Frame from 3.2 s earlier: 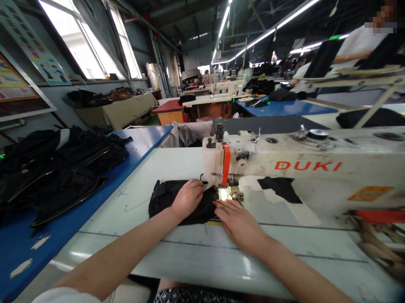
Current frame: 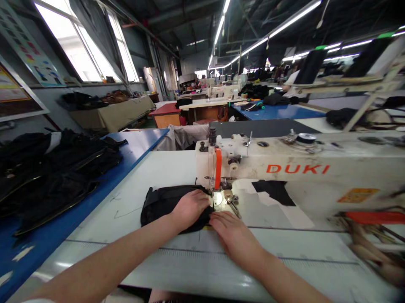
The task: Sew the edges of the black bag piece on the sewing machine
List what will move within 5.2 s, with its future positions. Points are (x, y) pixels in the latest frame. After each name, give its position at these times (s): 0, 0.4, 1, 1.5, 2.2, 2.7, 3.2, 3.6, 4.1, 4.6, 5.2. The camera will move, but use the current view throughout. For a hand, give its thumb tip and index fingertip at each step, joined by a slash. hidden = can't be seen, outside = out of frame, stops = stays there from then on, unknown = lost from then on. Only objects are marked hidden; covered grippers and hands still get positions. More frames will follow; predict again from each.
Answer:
left hand: (211, 206)/(210, 208) (212, 210)/(211, 210) (208, 219)/(213, 213) (209, 222)/(213, 209) (208, 220)/(213, 210) (207, 220)/(212, 212) (207, 220)/(212, 212) (208, 220)/(213, 211) (213, 225)/(215, 211) stops
right hand: (218, 229)/(208, 224) (218, 230)/(208, 224) (218, 234)/(207, 227) (220, 212)/(213, 211) (219, 211)/(214, 210) (219, 216)/(214, 216) (219, 214)/(212, 212) (222, 217)/(216, 215) outside outside outside

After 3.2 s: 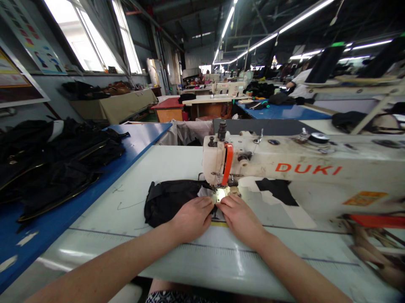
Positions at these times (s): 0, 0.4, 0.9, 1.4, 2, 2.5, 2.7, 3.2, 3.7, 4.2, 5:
right hand: (222, 210)/(216, 208) (225, 213)/(220, 211) outside outside outside outside outside outside outside outside (265, 234)/(250, 219)

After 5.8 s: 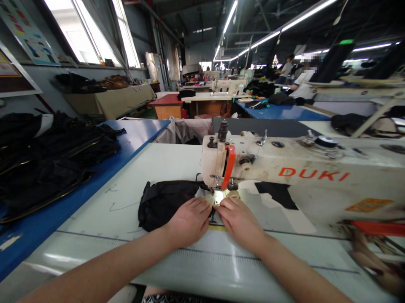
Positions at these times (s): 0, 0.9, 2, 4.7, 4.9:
black zippered bag piece with white label: (171, 202) (173, 196) (154, 221) hidden hidden
black zippered bag piece: (46, 190) (46, 190) (46, 190) (64, 220) (75, 283)
left hand: (209, 218)/(214, 210) (210, 209)/(215, 204) (197, 245)/(205, 234) (29, 195)/(53, 183) (65, 227)/(97, 212)
right hand: (221, 213)/(215, 213) (219, 210)/(214, 208) (212, 228)/(202, 220) (181, 227)/(178, 214) (150, 232)/(158, 201)

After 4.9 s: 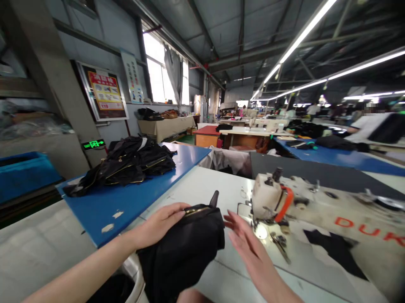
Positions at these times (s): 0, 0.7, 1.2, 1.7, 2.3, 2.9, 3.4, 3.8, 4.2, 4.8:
black zippered bag piece: (185, 248) (208, 281) (220, 291) (231, 288) (224, 262) (201, 219) (206, 224) (215, 221) (217, 217) (216, 216)
left hand: (185, 212)/(194, 209) (207, 229)/(211, 232) (223, 262)/(231, 238) (222, 251)/(232, 232) (220, 254)/(228, 245) (202, 199)/(208, 195) (234, 255)/(242, 247) (245, 248)/(246, 247) (243, 238)/(250, 240) (239, 237)/(249, 239)
right hand: (231, 232)/(227, 215) (233, 244)/(232, 236) (235, 243)/(231, 241) (243, 250)/(234, 245) (237, 248)/(230, 251) (228, 205)/(220, 204) (247, 248)/(244, 252) (272, 257)/(268, 260) (354, 265)/(349, 257) (360, 261)/(349, 261)

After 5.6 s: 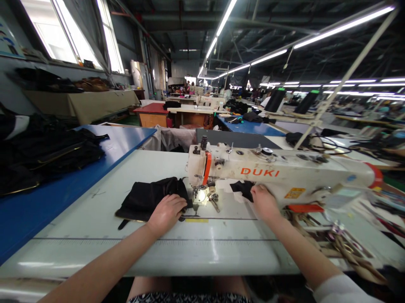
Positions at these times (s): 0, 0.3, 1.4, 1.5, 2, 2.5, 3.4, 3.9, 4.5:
black zippered bag piece: (152, 199) (151, 198) (153, 194) (158, 193) (161, 192) (161, 193) (161, 193) (163, 188) (164, 185)
small black fabric tab: (251, 193) (245, 198) (191, 206) (191, 206) (193, 205) (193, 206) (193, 203) hidden hidden
left hand: (179, 209)/(187, 206) (177, 207)/(186, 203) (178, 202)/(185, 198) (182, 204)/(188, 201) (188, 209)/(190, 206) (189, 210)/(190, 207) (189, 208)/(190, 207) (190, 202)/(192, 200) (191, 201)/(193, 198)
right hand: (254, 191)/(251, 194) (245, 197)/(244, 199) (200, 217)/(193, 211) (199, 215)/(192, 212) (201, 214)/(196, 214) (201, 214)/(196, 214) (199, 210)/(195, 210) (200, 203)/(197, 201) (200, 202)/(197, 202)

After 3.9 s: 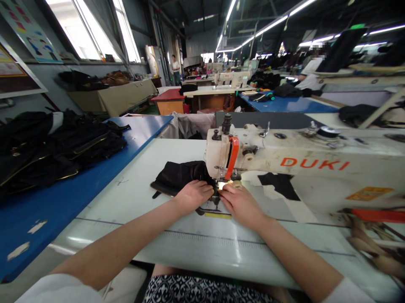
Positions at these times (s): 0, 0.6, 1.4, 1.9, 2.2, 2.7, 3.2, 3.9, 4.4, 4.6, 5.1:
black zippered bag piece: (180, 178) (181, 176) (181, 174) (182, 173) (172, 185) (173, 191) (137, 258) (152, 242) (74, 301) outside (138, 237)
left hand: (210, 195)/(212, 193) (211, 194)/(213, 191) (211, 189)/(214, 186) (211, 189)/(213, 186) (200, 205)/(205, 201) (169, 209)/(176, 196) (123, 224)/(134, 225) (108, 250)/(121, 224) (60, 268)/(72, 238) (76, 234)/(73, 224) (136, 205)/(144, 190)
right hand: (222, 197)/(218, 195) (222, 197)/(219, 196) (226, 196)/(221, 196) (226, 197)/(222, 196) (222, 202)/(215, 199) (214, 211)/(206, 210) (163, 224)/(171, 193) (174, 204)/(179, 199) (159, 220)/(175, 193) (105, 240)/(103, 215) (153, 210)/(152, 198)

